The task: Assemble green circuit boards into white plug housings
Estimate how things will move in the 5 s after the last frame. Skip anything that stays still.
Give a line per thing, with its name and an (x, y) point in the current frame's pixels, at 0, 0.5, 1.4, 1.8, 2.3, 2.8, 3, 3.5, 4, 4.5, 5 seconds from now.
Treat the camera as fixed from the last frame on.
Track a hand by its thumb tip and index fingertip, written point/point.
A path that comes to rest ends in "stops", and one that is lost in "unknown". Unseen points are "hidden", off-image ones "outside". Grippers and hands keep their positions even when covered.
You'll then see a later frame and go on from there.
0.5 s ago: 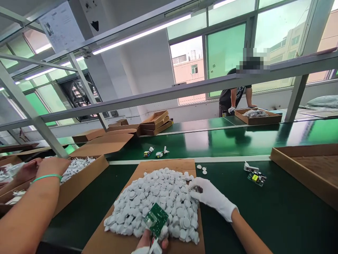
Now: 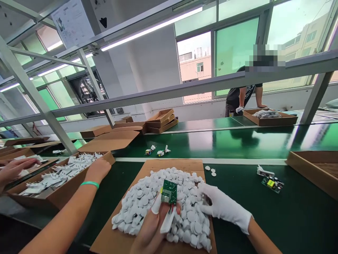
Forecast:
green circuit board with white plug: (169, 195) (176, 182) (184, 166) (184, 164) (186, 166) (207, 192) (213, 198) (208, 204) (209, 199) (211, 200) (210, 197)
right hand: (203, 207)/(202, 203) (207, 208)/(204, 206) (202, 184)/(201, 183) (197, 197)/(193, 191) (206, 179)/(209, 192) (211, 187)/(207, 182) (214, 189)/(206, 166) (212, 213)/(194, 179) (211, 186)/(198, 172) (208, 207)/(197, 175) (211, 195)/(199, 172)

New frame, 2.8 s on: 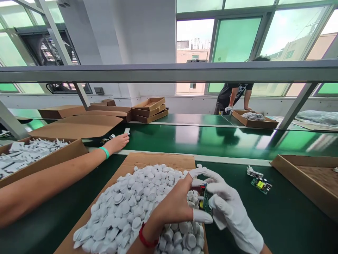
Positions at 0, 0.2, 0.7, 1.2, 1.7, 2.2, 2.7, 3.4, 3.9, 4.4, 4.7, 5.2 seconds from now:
green circuit board with white plug: (206, 200) (214, 208) (212, 218) (211, 209) (213, 210) (211, 206) (211, 206) (203, 200) (216, 185) (181, 172) (161, 165) (171, 160)
left hand: (214, 230)/(209, 174) (221, 240)/(213, 179) outside/(228, 241) (221, 221)/(225, 201) (226, 236)/(224, 199) (220, 232)/(224, 203) (217, 230)/(219, 190) (215, 206)/(209, 187) (194, 187)/(199, 173) unknown
right hand: (217, 199)/(209, 189) (222, 202)/(207, 169) (224, 240)/(193, 185) (218, 198)/(195, 175) (215, 227)/(196, 180) (221, 212)/(199, 176) (214, 188)/(195, 176) (207, 207)/(200, 172) (223, 189)/(201, 176) (192, 195)/(185, 185) (197, 189)/(192, 187) (201, 192)/(193, 183)

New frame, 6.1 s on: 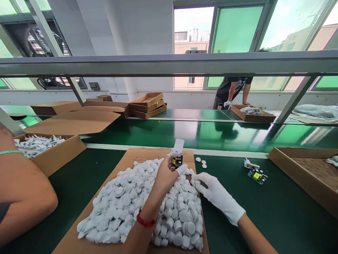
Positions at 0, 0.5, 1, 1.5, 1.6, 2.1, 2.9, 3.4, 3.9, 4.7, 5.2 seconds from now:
green circuit board with white plug: (176, 159) (178, 160) (180, 162) (189, 173) (190, 173) (199, 191) (206, 203) (205, 201) (204, 204) (204, 211) (206, 208)
left hand: (190, 166)/(179, 155) (190, 166)/(180, 155) (173, 174)/(177, 164) (177, 185)/(185, 176) (181, 185)/(186, 175) (200, 216)/(201, 164) (198, 226)/(203, 167) (194, 212)/(210, 169) (194, 236)/(208, 174) (197, 240)/(201, 164) (193, 245)/(202, 162)
right hand: (195, 183)/(190, 183) (195, 174)/(190, 171) (213, 163)/(209, 162) (203, 177)/(201, 164) (205, 174)/(206, 161) (207, 183)/(201, 177) (221, 197)/(212, 192) (205, 212)/(193, 193) (222, 213)/(210, 200) (222, 226)/(195, 200) (236, 224)/(197, 184)

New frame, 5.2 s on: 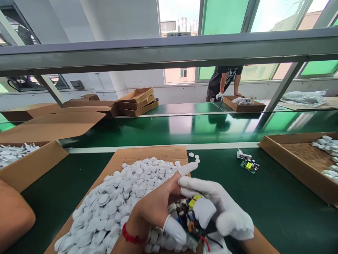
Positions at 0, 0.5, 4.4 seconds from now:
green circuit board with white plug: (194, 214) (197, 198) (96, 147)
left hand: outside/(192, 160) (201, 223)/(186, 155) (121, 164)/(120, 153)
right hand: (227, 232)/(185, 186) (215, 180)/(189, 174) unknown

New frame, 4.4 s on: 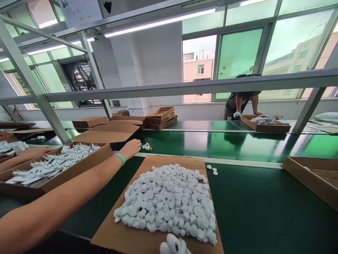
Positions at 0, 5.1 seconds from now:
left hand: (161, 161)/(159, 154) outside

